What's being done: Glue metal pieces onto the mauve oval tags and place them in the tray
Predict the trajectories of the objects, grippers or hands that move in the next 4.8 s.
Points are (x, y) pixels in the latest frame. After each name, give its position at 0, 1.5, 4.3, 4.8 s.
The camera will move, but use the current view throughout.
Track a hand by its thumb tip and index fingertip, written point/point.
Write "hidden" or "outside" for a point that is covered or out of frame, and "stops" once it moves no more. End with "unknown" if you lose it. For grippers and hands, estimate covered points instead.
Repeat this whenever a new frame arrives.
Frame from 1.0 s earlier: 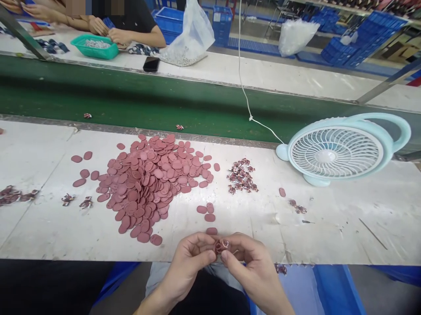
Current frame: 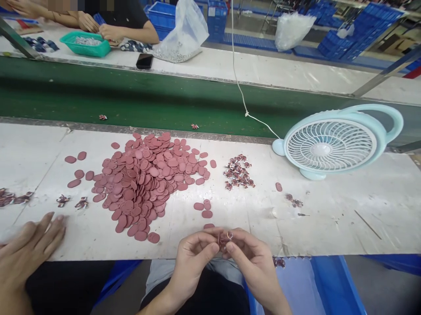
mauve oval tag: (222, 239) (277, 276) hidden hidden
small metal clasp piece: (228, 236) (278, 274) hidden hidden
mauve oval tag: (199, 207) (192, 213) (177, 224) (180, 226)
bunch of small metal pieces: hidden hidden (233, 182) (234, 206)
left hand: (216, 244)/(218, 245) (194, 213)/(195, 206) (179, 223)/(186, 215) (183, 224)/(187, 216)
right hand: (229, 244)/(224, 236) (274, 273)/(276, 270) (232, 190)/(229, 182) (232, 210)/(236, 192)

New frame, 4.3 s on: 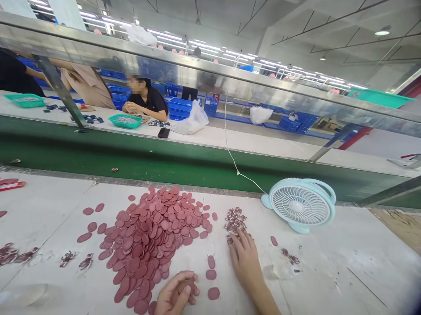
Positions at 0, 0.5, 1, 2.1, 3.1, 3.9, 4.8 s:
mauve oval tag: (186, 285) (189, 287) (204, 294) (230, 301) (231, 303) (231, 303) (205, 284)
clear plastic glue bottle: (279, 271) (279, 271) (279, 271) (271, 298) (270, 309) (270, 313) (275, 265)
bunch of small metal pieces: (234, 236) (237, 264) (240, 279) stops
left hand: (190, 283)/(194, 275) (193, 285)/(195, 275) (203, 290)/(203, 282) (232, 310)/(231, 288) (229, 308)/(233, 292) (229, 306)/(233, 293) (203, 284)/(205, 275)
right hand: (234, 245)/(230, 236) (235, 269)/(237, 247) (289, 292)/(276, 283) (264, 296)/(256, 286) (258, 307)/(255, 291) outside/(252, 294) (221, 218)/(218, 223)

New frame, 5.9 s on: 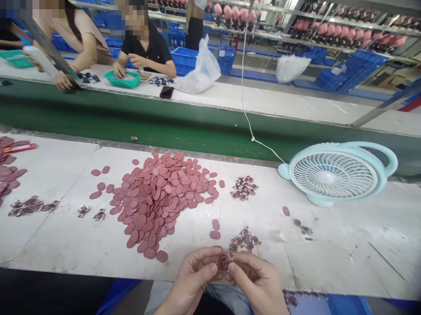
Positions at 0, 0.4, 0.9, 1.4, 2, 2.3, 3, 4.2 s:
mauve oval tag: (222, 262) (228, 266) (229, 266) (232, 266) (234, 264) (271, 276) outside hidden
small metal clasp piece: (229, 257) (234, 262) (234, 264) (236, 263) (238, 260) (275, 273) outside hidden
mauve oval tag: (215, 234) (215, 234) (215, 234) (215, 234) (215, 234) (217, 236) (209, 237) (200, 247)
left hand: (217, 264)/(221, 251) (226, 271)/(225, 271) (224, 274)/(225, 274) (228, 274)/(230, 276) (230, 271)/(231, 273) (219, 250)/(224, 242) (214, 247)/(218, 234) (201, 243)/(203, 238)
right hand: (229, 264)/(226, 259) (232, 269)/(227, 263) (233, 270)/(228, 266) (237, 271)/(230, 262) (238, 269)/(234, 265) (277, 276)/(276, 271) outside (260, 260)/(258, 252)

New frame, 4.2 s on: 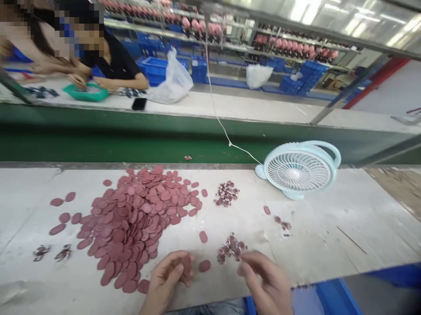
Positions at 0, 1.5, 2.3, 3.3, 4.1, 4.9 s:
mauve oval tag: (185, 265) (196, 272) (198, 290) (197, 287) (198, 280) (196, 275)
clear plastic glue bottle: (270, 235) (270, 235) (252, 278) (249, 285) (258, 244) (258, 244)
left hand: (184, 263)/(187, 255) (195, 273)/(198, 260) (201, 288)/(211, 272) (198, 286)/(210, 272) (198, 282)/(203, 265) (195, 278)/(198, 264)
right hand: (243, 267)/(240, 260) (280, 234)/(268, 225) (234, 284)/(234, 267) (235, 285)/(234, 268) (278, 241)/(264, 228) (239, 246)/(244, 253)

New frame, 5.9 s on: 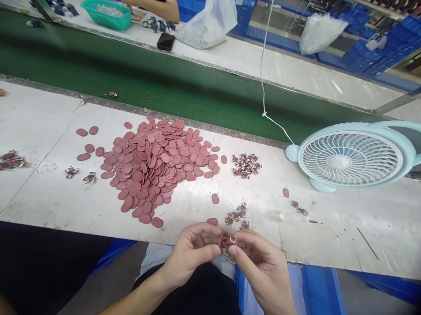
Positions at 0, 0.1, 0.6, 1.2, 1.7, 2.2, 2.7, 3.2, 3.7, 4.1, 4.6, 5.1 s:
mauve oval tag: (225, 242) (224, 241) (228, 240) (228, 239) (228, 240) (228, 238) (230, 241) (228, 236) (286, 256) (304, 292) (283, 275) (287, 275)
small metal clasp piece: (232, 239) (231, 238) (234, 236) (234, 235) (233, 236) (232, 234) (235, 237) (232, 232) (291, 261) (307, 291) (284, 273) (287, 273)
mauve oval tag: (212, 222) (212, 222) (212, 222) (212, 222) (212, 222) (212, 222) (212, 222) (212, 222) (215, 222) (212, 219) (206, 220) (200, 212)
left hand: (221, 250)/(222, 236) (222, 249)/(221, 242) (227, 247)/(225, 252) (227, 246)/(227, 250) (225, 246)/(225, 252) (227, 245)/(227, 252) (226, 247)/(227, 252) (226, 243)/(227, 249) (214, 221)/(219, 212) (220, 229)/(225, 218) (217, 221)/(214, 213) (207, 213)/(205, 204)
right hand: (231, 247)/(229, 236) (232, 248)/(230, 236) (234, 243)/(230, 236) (232, 244)/(230, 238) (232, 246)/(230, 236) (233, 242)/(231, 236) (234, 247)/(232, 234) (232, 240)/(228, 233) (298, 265)/(296, 260) (310, 292)/(308, 290) (280, 268)/(283, 266) (290, 266)/(291, 267)

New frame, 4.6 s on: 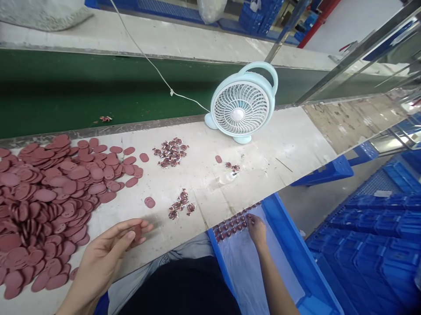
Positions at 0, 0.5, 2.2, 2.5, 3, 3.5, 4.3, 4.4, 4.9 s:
mauve oval tag: (135, 233) (127, 228) (132, 236) (137, 237) (130, 245) (132, 243) (132, 241) (129, 240) (124, 238)
clear plastic glue bottle: (225, 179) (225, 179) (225, 179) (224, 177) (198, 220) (197, 221) (197, 213) (210, 192) (205, 181)
left hand: (139, 229)/(142, 221) (127, 227)/(129, 217) (136, 237)/(136, 227) (139, 240)/(145, 224) (135, 247)/(150, 226) (138, 244)/(149, 225) (139, 243)/(147, 226) (138, 244)/(143, 227) (129, 241)/(133, 228)
right hand: (246, 217)/(248, 214) (248, 212)/(250, 212) (235, 176)/(223, 171) (224, 173)/(215, 172) (164, 231)/(170, 217) (169, 230)/(171, 215) (185, 215)/(177, 210) (210, 192)/(198, 188) (210, 198)/(204, 189)

